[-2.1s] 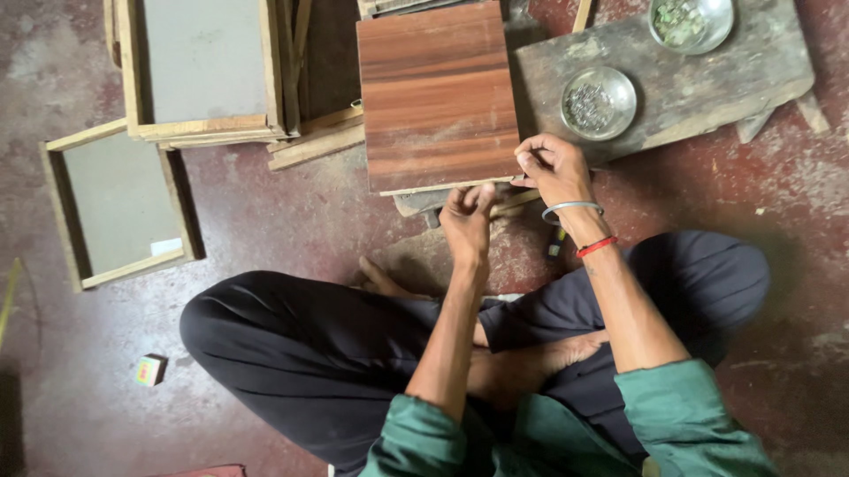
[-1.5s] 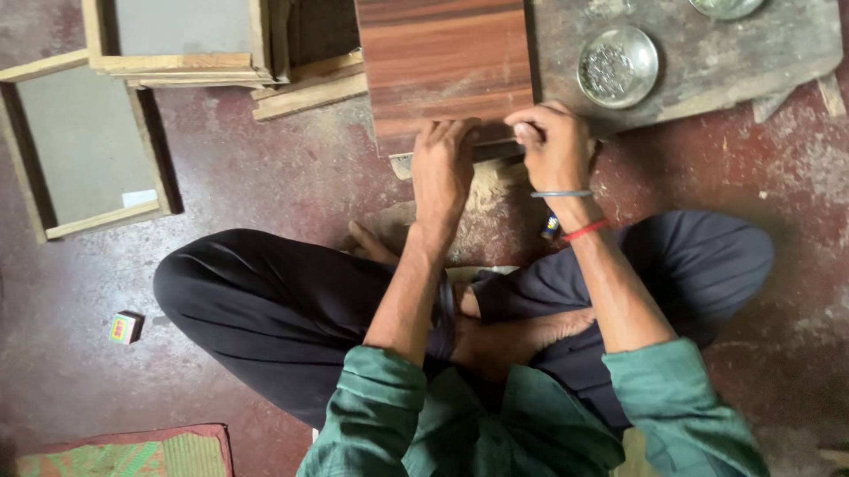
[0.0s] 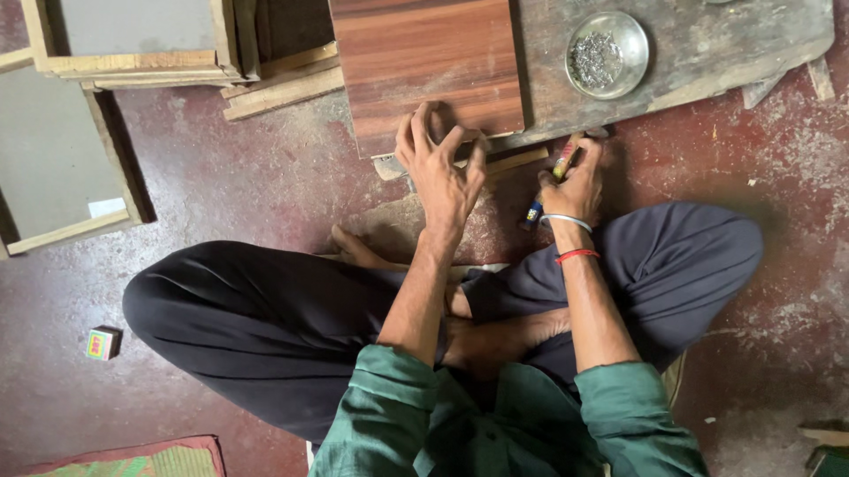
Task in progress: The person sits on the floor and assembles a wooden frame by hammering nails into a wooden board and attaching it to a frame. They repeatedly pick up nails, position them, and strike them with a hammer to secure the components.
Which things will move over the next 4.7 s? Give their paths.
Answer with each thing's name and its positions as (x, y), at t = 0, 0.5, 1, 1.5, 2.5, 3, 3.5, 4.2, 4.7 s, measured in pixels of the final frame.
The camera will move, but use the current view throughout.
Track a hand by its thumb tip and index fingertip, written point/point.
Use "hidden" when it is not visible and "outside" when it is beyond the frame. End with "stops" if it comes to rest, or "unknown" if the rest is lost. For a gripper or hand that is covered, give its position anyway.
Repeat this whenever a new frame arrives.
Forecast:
hammer with blue-taped wooden handle: (560, 170) (556, 215) (511, 152) (495, 153) (507, 151) (506, 150) (503, 152) (499, 147) (515, 153)
right hand: (542, 175)/(578, 146) (562, 215)/(559, 203) (508, 166)/(518, 127) (499, 164)/(501, 128) (509, 160)/(516, 122) (506, 160)/(511, 124) (504, 163)/(511, 127) (503, 160)/(505, 123) (517, 164)/(524, 129)

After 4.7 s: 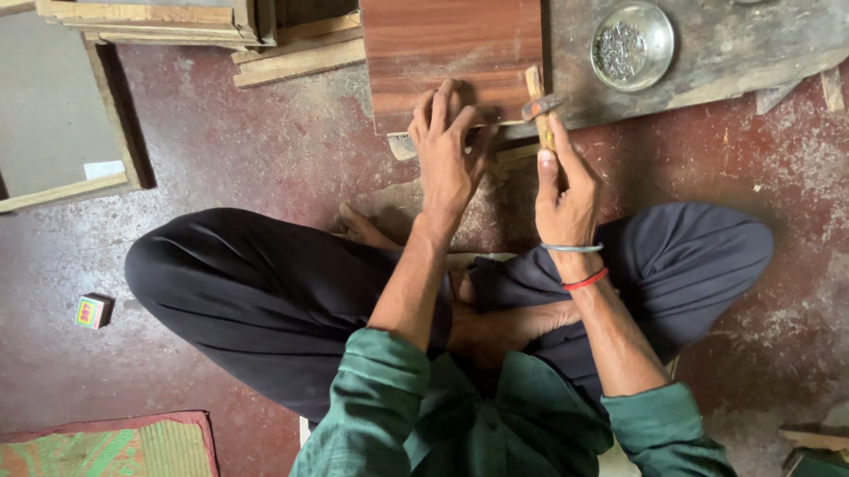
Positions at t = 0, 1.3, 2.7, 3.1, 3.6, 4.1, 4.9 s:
reddish-brown laminated board: (452, 37) (457, 58) (464, 66) (463, 66) (462, 67) (464, 73) (463, 65)
hammer with blue-taped wooden handle: (547, 136) (516, 139) (528, 125) (522, 135) (512, 141) (529, 131) (506, 145)
left hand: (491, 128)/(482, 118) (459, 136)/(471, 110) (461, 141)/(475, 114) (461, 143)/(476, 113) (459, 138)/(474, 113) (460, 139)/(475, 116) (463, 146)/(473, 118)
right hand: (545, 149)/(554, 113) (518, 151)/(523, 115) (539, 147)/(541, 110) (534, 152)/(534, 116) (520, 156)/(511, 116) (535, 151)/(538, 120) (518, 155)/(517, 117)

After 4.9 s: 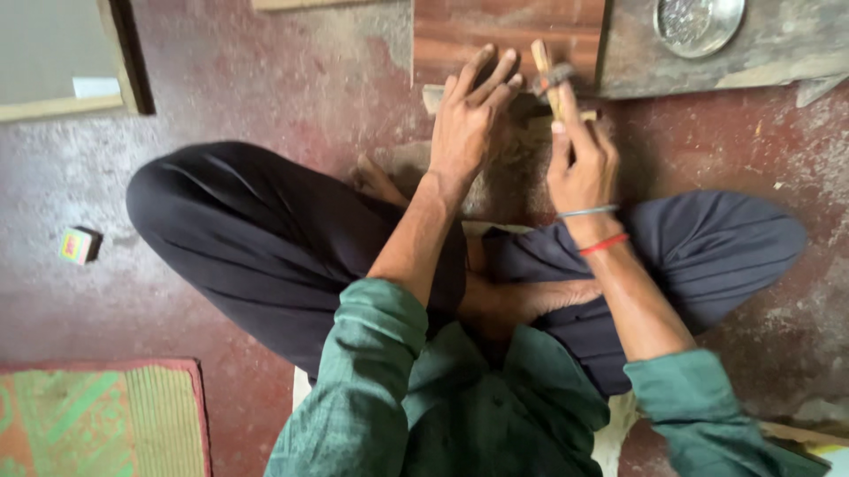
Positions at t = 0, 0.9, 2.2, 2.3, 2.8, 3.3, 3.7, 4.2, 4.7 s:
reddish-brown laminated board: (508, 19) (504, 25) (509, 12) (505, 25) outside outside outside (569, 50) (555, 117)
hammer with blue-taped wooden handle: (557, 109) (599, 90) (593, 87) (605, 97) (575, 103) (736, 77) (706, 36) stops
thin pale wooden strip: hidden hidden hidden hidden hidden (493, 104) (491, 112) (464, 208) (450, 178)
left hand: (497, 110)/(513, 79) (494, 105)/(511, 85) (493, 95)/(511, 73) (493, 96)/(511, 77) (499, 90)/(512, 72) (377, 89)/(372, 85) (403, 101)/(401, 96) (378, 190)/(381, 170) (417, 147)/(395, 120)
right hand: (563, 123)/(570, 80) (591, 119)/(604, 81) (584, 107)/(593, 72) (601, 116)/(616, 75) (573, 121)/(586, 83) (702, 106)/(768, 59) (683, 112)/(743, 80) (604, 200)/(589, 181) (560, 230)/(552, 208)

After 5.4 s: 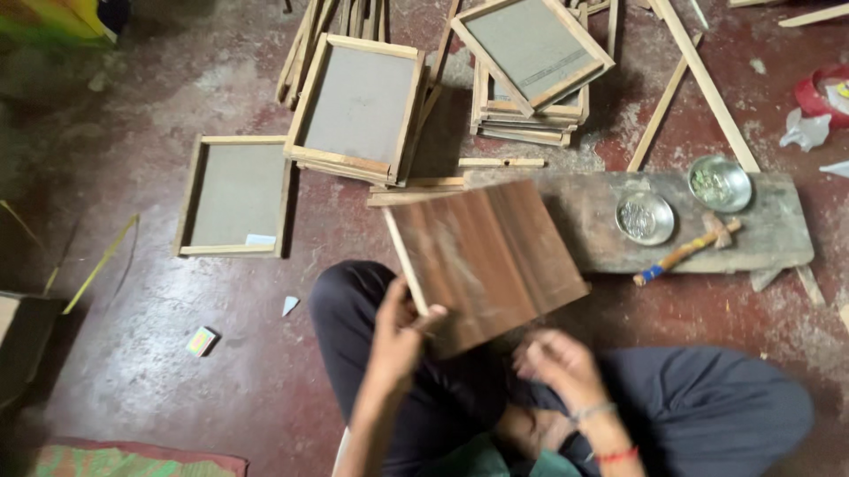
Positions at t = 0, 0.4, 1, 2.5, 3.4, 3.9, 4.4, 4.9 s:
reddish-brown laminated board: (487, 265) (436, 211) (470, 214) (547, 270) (549, 254) (558, 255) (537, 255) (542, 263)
thin pale wooden strip: (405, 258) (341, 245) hidden hidden hidden hidden hidden hidden
thin pale wooden strip: (501, 162) (526, 170) (561, 179) hidden hidden (568, 280) (546, 286) (533, 298)
left hand: (443, 307)/(428, 274) (374, 273)/(348, 239) (385, 286)/(371, 239) (452, 313)/(443, 265) (461, 270)/(462, 244) (541, 335)/(535, 333) (537, 329)/(535, 325) (514, 337)/(516, 335)
right hand: (535, 344)/(529, 337) (552, 165)/(550, 153) (563, 173)/(566, 169) (621, 318)/(628, 320) (622, 317)/(617, 297) (586, 326)/(594, 312) (556, 334)/(555, 317) (585, 315)/(579, 296)

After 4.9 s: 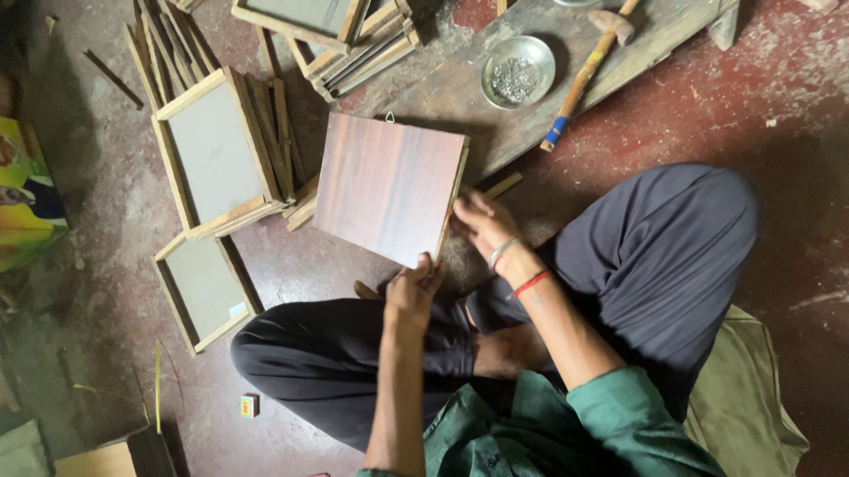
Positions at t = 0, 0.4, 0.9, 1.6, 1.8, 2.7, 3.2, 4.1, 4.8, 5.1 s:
reddish-brown laminated board: (391, 187) (378, 190) (377, 128) (377, 120) (375, 120) (374, 124) (373, 121) stops
thin pale wooden strip: (452, 203) (433, 227) (418, 199) (421, 186) (419, 187) hidden hidden hidden hidden hidden
left hand: (421, 262)/(426, 257) (399, 273)/(398, 273) (368, 210)/(374, 210) (374, 212)/(356, 211) (374, 215)/(356, 213) (368, 218)/(354, 214) (371, 221)/(353, 216) (367, 218)/(355, 214) (366, 216)/(365, 205) (375, 212)/(369, 199)
right hand: (456, 207)/(453, 189) (453, 180)/(449, 150) (462, 165)/(466, 129) (462, 160)/(465, 123) (460, 162)/(464, 124) (458, 161)/(461, 127) (459, 165)/(462, 128) (461, 164)/(464, 138) stops

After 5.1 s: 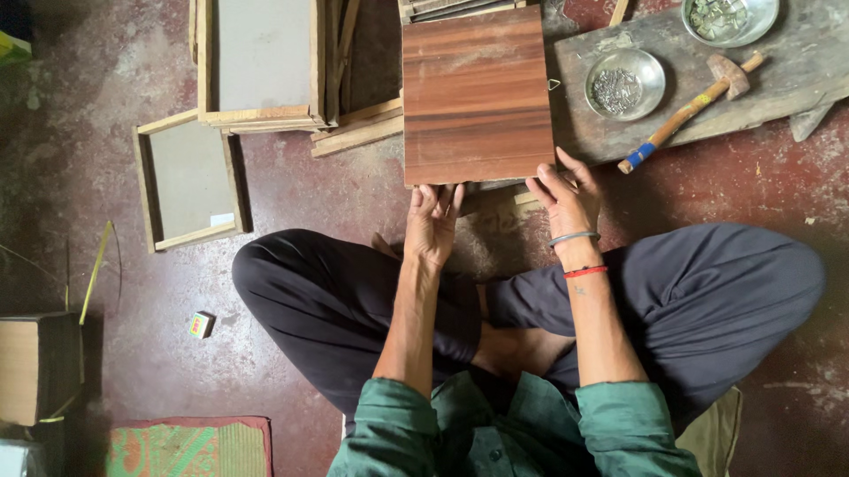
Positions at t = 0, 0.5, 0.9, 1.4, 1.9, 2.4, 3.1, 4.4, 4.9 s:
left hand: (432, 190)/(427, 174) (434, 188)/(431, 176) (439, 194)/(432, 178) (437, 195)/(431, 177) (419, 180)/(417, 172) (426, 181)/(421, 175) (429, 179)/(420, 174) (434, 175)/(418, 159) (430, 176)/(419, 161)
right hand: (545, 171)/(555, 150) (547, 172)/(560, 146) (552, 168)/(563, 146) (547, 168)/(560, 146) (552, 158)/(563, 136) (555, 147)/(565, 125) (555, 158)/(569, 123) (559, 155)/(556, 133) (559, 156)/(554, 134)

